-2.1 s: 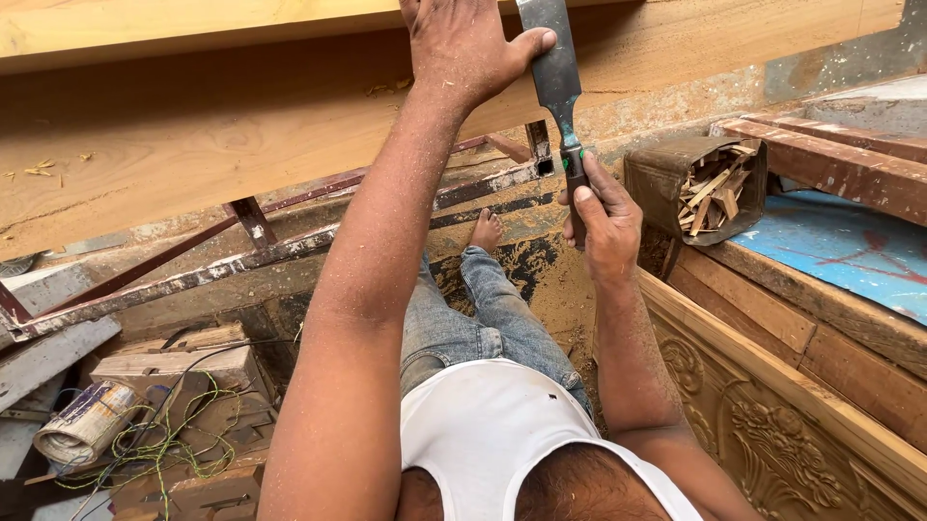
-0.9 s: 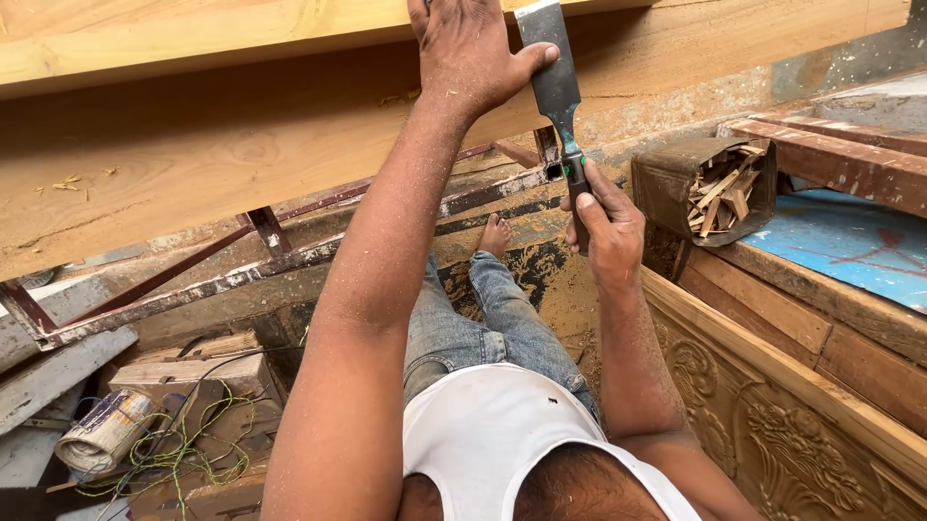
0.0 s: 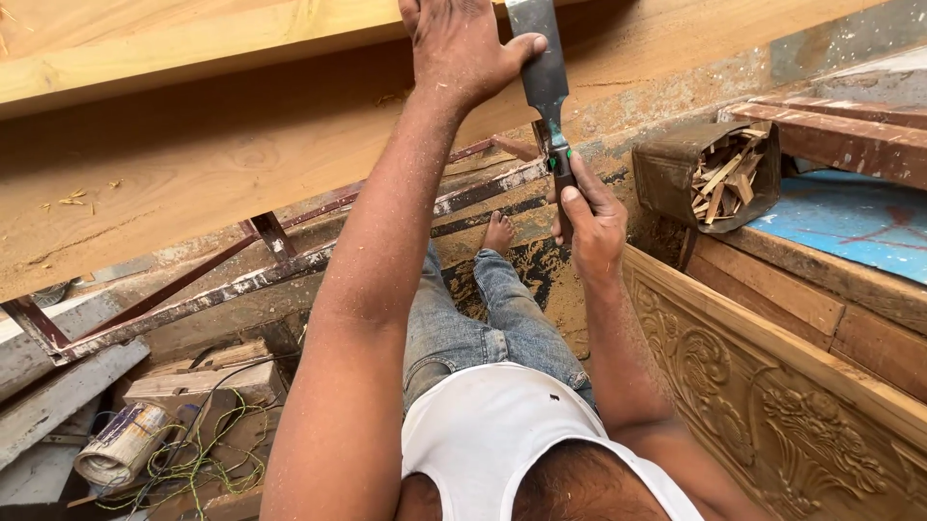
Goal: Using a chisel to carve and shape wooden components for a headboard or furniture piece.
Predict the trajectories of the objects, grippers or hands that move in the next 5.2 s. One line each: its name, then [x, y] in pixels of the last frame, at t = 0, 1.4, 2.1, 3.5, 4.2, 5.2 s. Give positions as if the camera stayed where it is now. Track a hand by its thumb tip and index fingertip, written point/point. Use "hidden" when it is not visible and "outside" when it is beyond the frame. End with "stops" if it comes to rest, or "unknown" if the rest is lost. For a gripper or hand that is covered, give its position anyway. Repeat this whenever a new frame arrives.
wide steel chisel: [547, 101] [576, 79] [554, 36] outside outside outside
long notched wooden plank: [275, 43] [275, 43] [275, 43] [227, 80] [453, 33] [421, 32]
left hand: [536, 48]/outside [551, 44]/outside [532, 60]/outside [396, 76]/outside [552, 28]/[437, 72] outside/[519, 41]
right hand: [568, 191]/[574, 155] [576, 172]/[586, 134] [551, 114]/[571, 71] outside outside outside

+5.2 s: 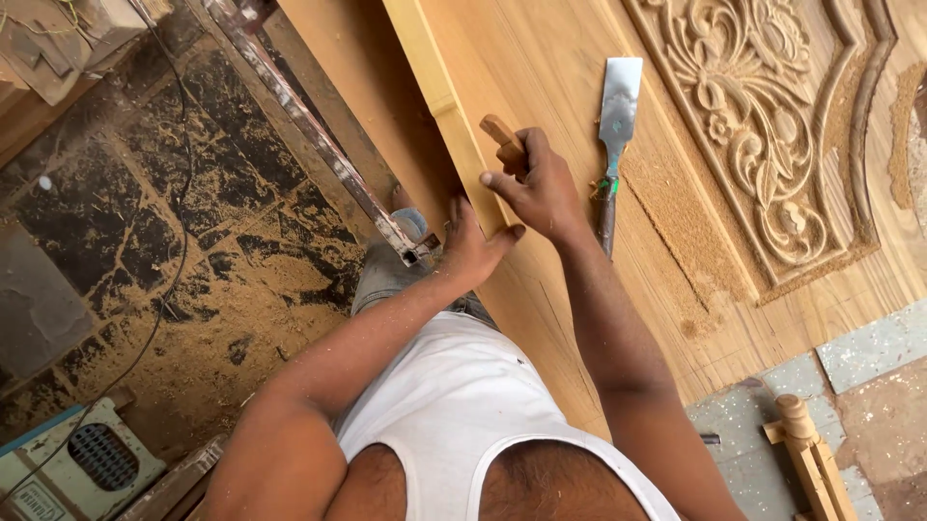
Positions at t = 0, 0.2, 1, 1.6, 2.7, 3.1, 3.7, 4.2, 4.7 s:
small wooden marking gauge: [505, 142] [471, 133] [484, 349] [525, 310] [488, 325] [475, 331] [352, 228] [280, 147] [346, 48]
long notched wooden plank: [449, 109] [422, 76] [411, 35] [452, 127] [422, 23] outside outside outside outside
left hand: [520, 231]/[477, 193] [443, 215]/[447, 200] [443, 170]/[476, 155] [463, 184]/[488, 187] [469, 141]/[502, 137] [287, 35]/[327, 32] outside outside outside
right hand: [486, 174]/[511, 150] [449, 172]/[485, 146] [475, 352]/[477, 354] [523, 314]/[517, 320] [571, 406]/[578, 413] [481, 334]/[472, 326] [361, 236]/[366, 237] [273, 141]/[277, 150] [338, 44]/[340, 54]

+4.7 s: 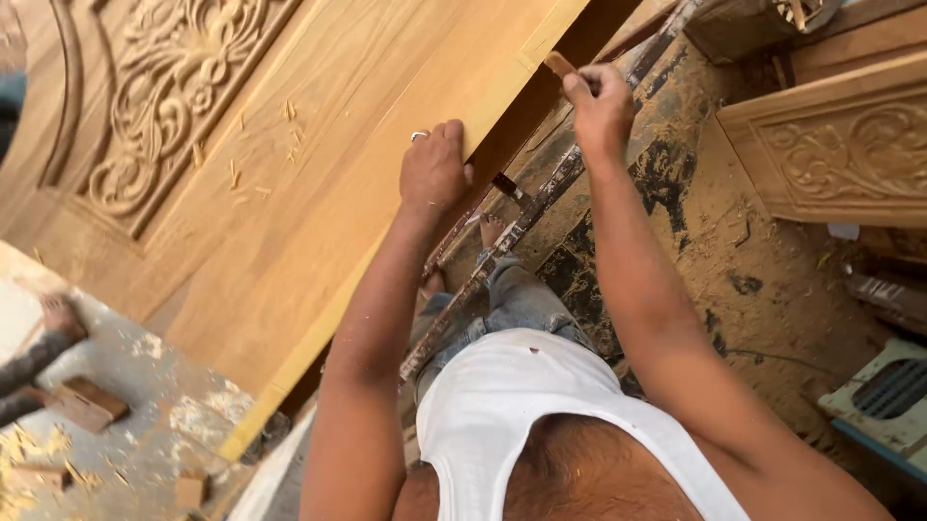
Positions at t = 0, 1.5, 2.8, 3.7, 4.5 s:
small wooden marking gauge: [568, 72] hidden [538, 208] [356, 293] [401, 303]
long notched wooden plank: [413, 210] [440, 198] [433, 187] [419, 245] [415, 234]
left hand: [463, 168]/[451, 136] [464, 169]/[456, 140] [278, 392]/[252, 380] [338, 336]/[323, 301] [306, 371]/[292, 337]
right hand: [570, 75]/[574, 76] outside [534, 200]/[541, 199] [354, 301]/[368, 304] [402, 308]/[407, 310]

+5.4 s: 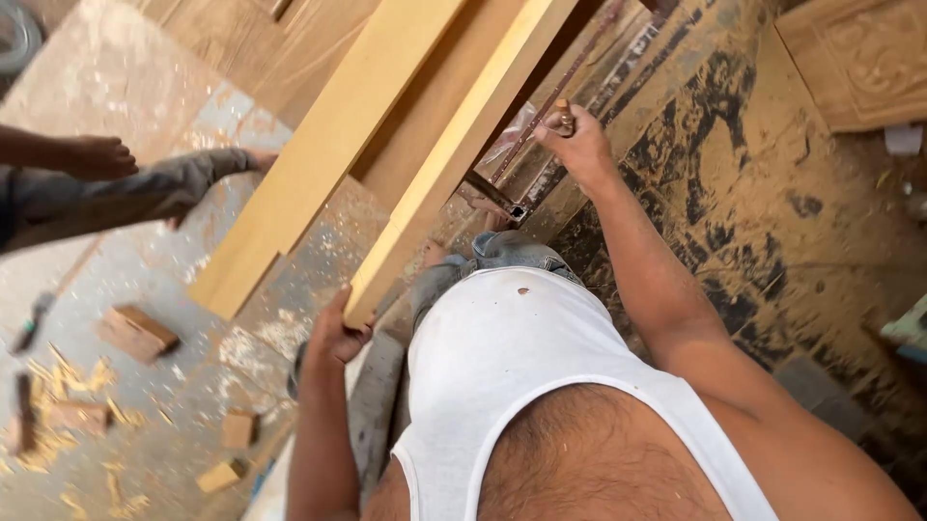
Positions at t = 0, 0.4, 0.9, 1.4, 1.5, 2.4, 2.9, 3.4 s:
small wooden marking gauge: [563, 119] [497, 84] [384, 171] [390, 202] [365, 242] outside outside outside
long notched wooden plank: [463, 145] [460, 117] [460, 102] [432, 149] [427, 157] [489, 34] outside outside
left hand: [342, 284]/[356, 288] [332, 278]/[355, 282] [347, 311]/[337, 292] [352, 291]/[338, 284] [350, 290]/[336, 283] [406, 192]/[393, 171] outside outside
right hand: [535, 131]/[550, 129] [491, 92]/[491, 79] [390, 170]/[373, 169] [397, 214]/[377, 205] [372, 247]/[349, 243] outside outside outside

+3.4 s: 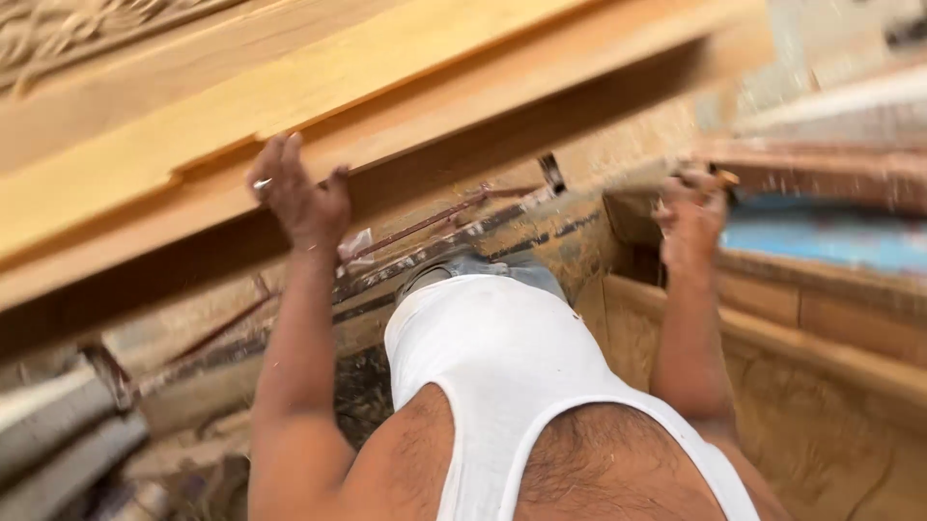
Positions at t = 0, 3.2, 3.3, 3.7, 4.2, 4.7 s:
small wooden marking gauge: [713, 178] hidden hidden hidden outside [359, 502]
long notched wooden plank: [377, 145] outside outside outside outside outside
left hand: [342, 164]/[294, 139] outside outside outside outside outside

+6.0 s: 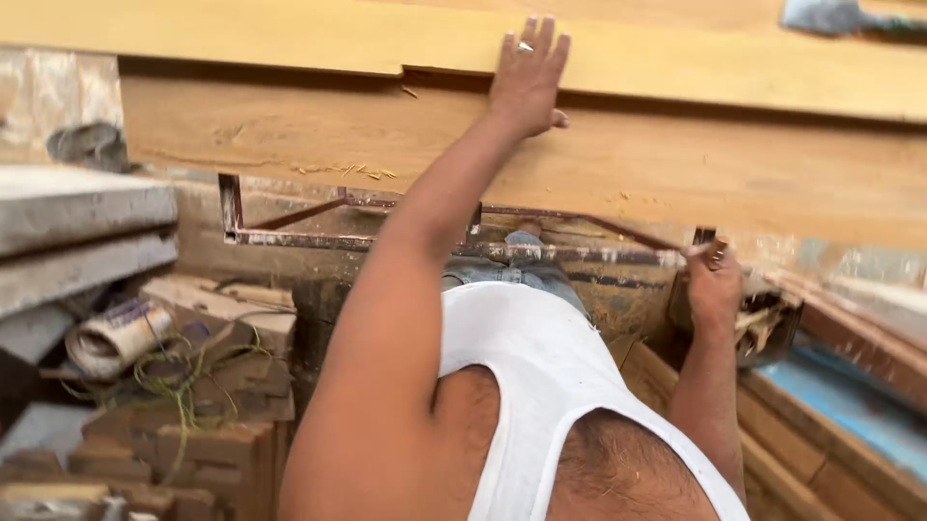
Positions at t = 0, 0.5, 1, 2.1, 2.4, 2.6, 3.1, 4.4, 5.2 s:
small wooden marking gauge: [707, 252] [767, 126] [771, 84] [580, 110] [581, 110] [575, 112] [588, 133] hidden hidden
long notched wooden plank: [478, 51] [570, 95] [598, 67] [559, 112] [530, 109] [528, 107] [486, 100] [812, 129] [755, 133]
left hand: [565, 126]/[565, 34] [560, 146]/[544, 90] [572, 83]/[581, 68] [374, 109]/[380, 63] [402, 112]/[402, 58] [401, 113]/[400, 54] [459, 118]/[444, 59] [753, 142]/[788, 125] [723, 152]/[756, 115]
right hand: [690, 250]/[693, 252] [751, 136]/[765, 106] [756, 104]/[772, 75] [595, 119]/[603, 88] [593, 116]/[605, 97] [589, 115]/[600, 94] [612, 130]/[612, 113] [843, 166]/[842, 177] [917, 208]/[912, 213]

